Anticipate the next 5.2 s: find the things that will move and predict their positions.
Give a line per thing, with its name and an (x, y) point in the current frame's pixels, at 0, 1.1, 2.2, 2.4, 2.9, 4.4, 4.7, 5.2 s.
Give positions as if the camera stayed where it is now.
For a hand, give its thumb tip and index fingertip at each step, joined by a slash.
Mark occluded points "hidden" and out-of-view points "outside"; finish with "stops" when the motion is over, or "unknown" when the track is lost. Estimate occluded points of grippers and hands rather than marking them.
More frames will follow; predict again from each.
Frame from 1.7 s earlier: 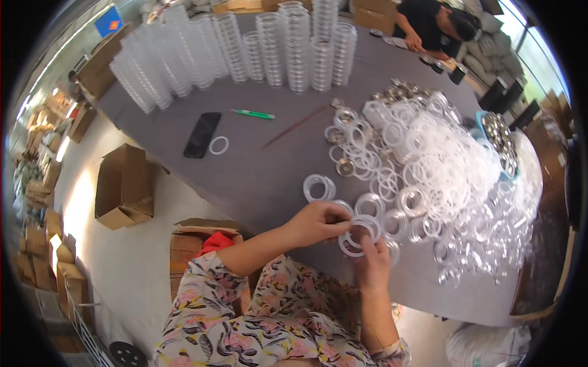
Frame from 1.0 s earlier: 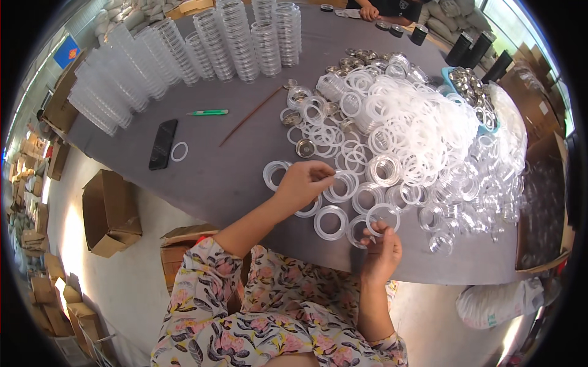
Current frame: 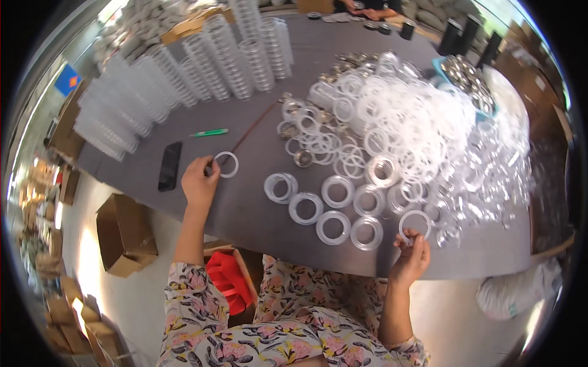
white gasket ring: (225, 164) (411, 192) hidden hidden hidden hidden hidden hidden
white gasket ring: (414, 226) (407, 240) (407, 221) (400, 217) (397, 217) hidden hidden hidden
clear plastic lid ring: (367, 233) (367, 233) (367, 233) (367, 233) (366, 234) (284, 200) stops
clear plastic lid ring: (369, 200) (369, 200) (369, 200) (369, 200) (370, 199) (278, 153) stops
clear plastic lid ring: (401, 198) (401, 198) (403, 218) (400, 219) (397, 218) (294, 169) stops
clear plastic lid ring: (382, 171) (382, 171) (382, 171) (382, 171) (382, 171) (374, 180) (364, 197) (339, 230)
left hand: (214, 166)/(212, 161) (390, 209)/(394, 204) (392, 228)/(404, 223) (384, 227)/(394, 222) (370, 239)/(387, 209) (327, 181)/(341, 161) (346, 181)/(348, 179) (343, 176)/(343, 175)
right hand: (422, 238)/(410, 232) (410, 250)/(402, 241) (424, 238)/(412, 229) (419, 243)/(410, 233) (388, 245)/(409, 226) (369, 201)/(369, 185) (363, 212)/(362, 200) (341, 249)/(337, 237)

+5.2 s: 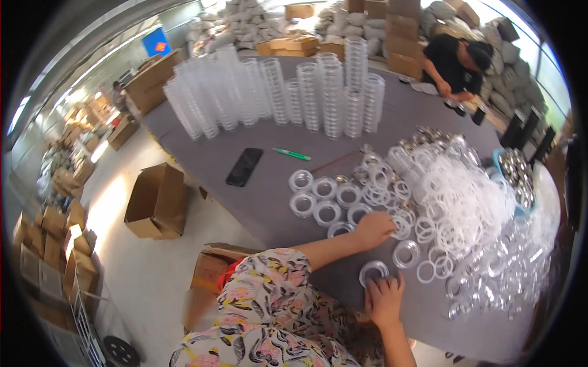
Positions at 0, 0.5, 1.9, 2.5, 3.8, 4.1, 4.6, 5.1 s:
white gasket ring: (397, 227) (380, 266) (372, 269) hidden hidden hidden hidden hidden
white gasket ring: hidden hidden (391, 226) (398, 276) (415, 298) (428, 312) stops
white gasket ring: hidden hidden hidden hidden (441, 264) (442, 261) (420, 286) (435, 280)
clear plastic lid ring: hidden (464, 283) (464, 283) (464, 283) (464, 283) (464, 283) (464, 283) (450, 287)
left hand: (390, 232)/(391, 231) (363, 274)/(374, 271) (379, 239)/(383, 232) (386, 268)/(388, 266) (415, 272)/(428, 270) (434, 270)/(443, 268) (419, 288)/(422, 284) (422, 284)/(427, 282)
right hand: (368, 292)/(369, 281) (388, 286)/(393, 274) (374, 288)/(386, 273) (400, 277)/(394, 267) (423, 298)/(415, 289) (436, 315)/(430, 304) (434, 319)/(430, 307) (432, 319)/(427, 308)

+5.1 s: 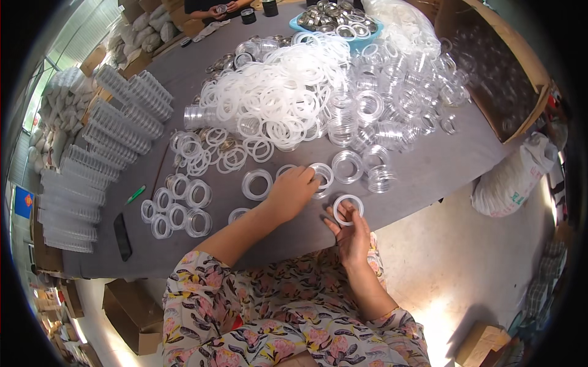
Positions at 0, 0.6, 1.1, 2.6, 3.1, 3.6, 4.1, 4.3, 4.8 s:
white gasket ring: (347, 209) (349, 209) (342, 210) (395, 204) (398, 209) (368, 204) (356, 206) (353, 205) (329, 198)
white gasket ring: (319, 175) (318, 187) hidden hidden hidden hidden hidden hidden hidden
clear plastic lid ring: (319, 179) (319, 188) (313, 207) (306, 201) (306, 201) (306, 201) (306, 201) (303, 201) (296, 202)
clear plastic lid ring: (347, 167) (347, 167) (347, 167) (330, 171) (326, 175) (326, 175) (326, 175) (326, 175) (311, 169)
clear plastic lid ring: (380, 179) (380, 179) (380, 179) (380, 179) (369, 205) (356, 206) (356, 208) (353, 207) (327, 199)
left hand: (311, 190)/(314, 184) (313, 203)/(315, 197) (328, 205)/(326, 197) (335, 192)/(342, 177) (360, 195)/(365, 185) (355, 210)/(360, 204) (350, 202)/(348, 190) (338, 212)/(342, 188) (287, 218)/(288, 211)
right hand: (356, 209)/(342, 202) (359, 210)/(344, 201) (359, 213)/(339, 207) (409, 204)/(397, 199) (413, 207)/(400, 202) (386, 199)/(368, 200) (382, 207)/(381, 198) (342, 227)/(362, 190) (318, 215)/(316, 182)

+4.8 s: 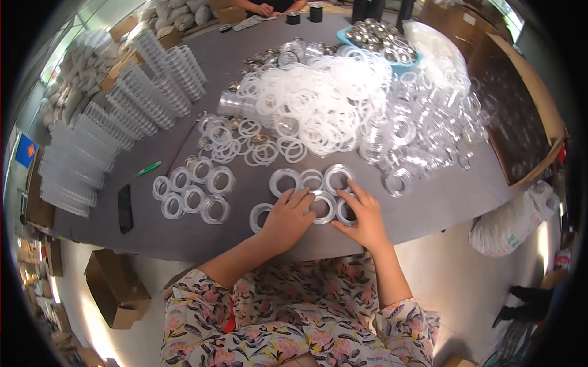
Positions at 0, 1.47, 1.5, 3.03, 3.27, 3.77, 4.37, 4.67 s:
white gasket ring: hidden hidden hidden (323, 186) (320, 196) (344, 189) stops
white gasket ring: hidden hidden hidden (291, 205) (291, 205) (296, 207) (272, 199) (274, 200)
clear plastic lid ring: (215, 209) (163, 197) (164, 197) hidden hidden hidden hidden hidden
clear plastic lid ring: (264, 218) (184, 207) (183, 207) (179, 205) stops
clear plastic lid ring: (285, 183) (189, 181) (189, 181) (183, 179) stops
clear plastic lid ring: (321, 207) (201, 192) stops
clear plastic lid ring: (339, 179) (215, 156) stops
clear plastic lid ring: (349, 210) (224, 183) stops
clear plastic lid ring: hidden hidden hidden (271, 181) (268, 198) stops
left hand: (306, 221)/(308, 215) (206, 220)/(169, 193) (206, 221)/(168, 194) (278, 196)/(280, 184) (274, 219)/(276, 203) (299, 220)/(300, 214) (261, 195)/(257, 192) (265, 199)/(261, 196)
right hand: (335, 224)/(340, 192) (228, 201)/(221, 164) (229, 201)/(222, 164) (315, 182)/(324, 172) (318, 190)/(327, 186) (333, 191)/(335, 186) (338, 191)/(335, 191) (340, 190)/(337, 190)

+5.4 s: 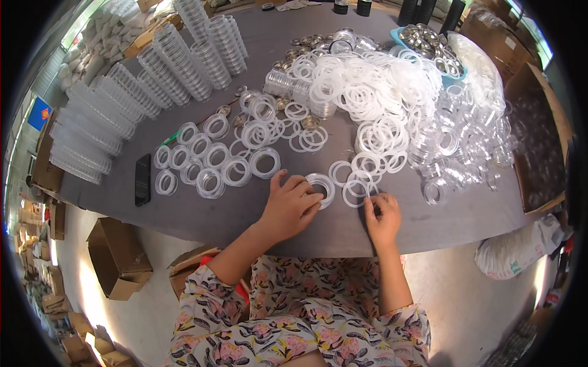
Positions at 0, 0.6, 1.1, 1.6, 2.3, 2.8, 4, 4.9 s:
white gasket ring: (370, 190) (341, 187) (330, 192) (347, 198) (330, 206) (329, 211) (299, 186) hidden
clear plastic lid ring: (318, 191) (321, 193) (312, 198) (282, 201) (268, 199) stops
clear plastic lid ring: hidden (324, 197) (319, 202) (329, 210) (298, 186) stops
stack of clear plastic lid rings: (286, 84) (286, 84) (286, 84) (286, 84) (286, 84) (286, 84) (296, 88) (286, 98)
left hand: (316, 207)/(322, 197) (317, 209)/(324, 198) (309, 209)/(313, 198) (289, 218)/(293, 202) (315, 211)/(315, 201) (326, 225)/(333, 212) (297, 93)/(288, 86) (288, 106)/(276, 93)
right hand: (366, 200)/(370, 201) (320, 215)/(336, 183) (315, 222)/(331, 186) (342, 215)/(349, 199) (346, 220)/(354, 199) (352, 215)/(356, 198) (352, 218)/(353, 205) (350, 216)/(353, 204)

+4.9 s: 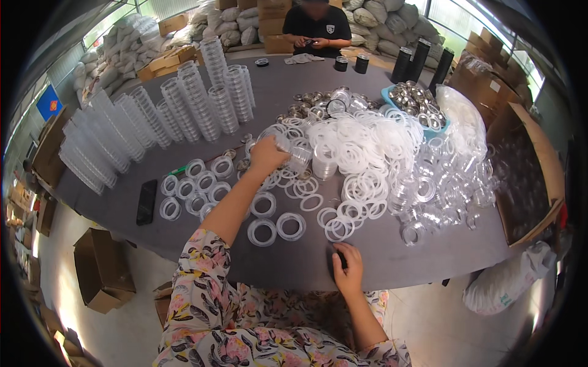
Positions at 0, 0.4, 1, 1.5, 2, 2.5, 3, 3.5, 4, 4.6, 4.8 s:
stack of clear plastic lid rings: (287, 150) (310, 182) (331, 245) (336, 251) (360, 250) (366, 249) (364, 251) (357, 248) stops
clear plastic lid ring: hidden hidden hidden hidden (359, 245) (348, 229) (312, 250) stops
left hand: (288, 157)/(279, 145) (304, 189)/(296, 176) (330, 258)/(325, 243) (340, 266)/(339, 257) (363, 267)/(361, 257) (355, 261)/(356, 251) (313, 270)/(315, 258) (326, 237)/(329, 225) (292, 168)/(291, 176) (306, 201)/(306, 195) (303, 203)/(301, 198)
right hand: (335, 256)/(338, 245) (330, 243)/(359, 219) (340, 257)/(356, 239) (339, 268)/(351, 239) (348, 254)/(366, 235) (344, 258)/(375, 237) (343, 259)/(375, 239) (341, 258)/(368, 234) stops

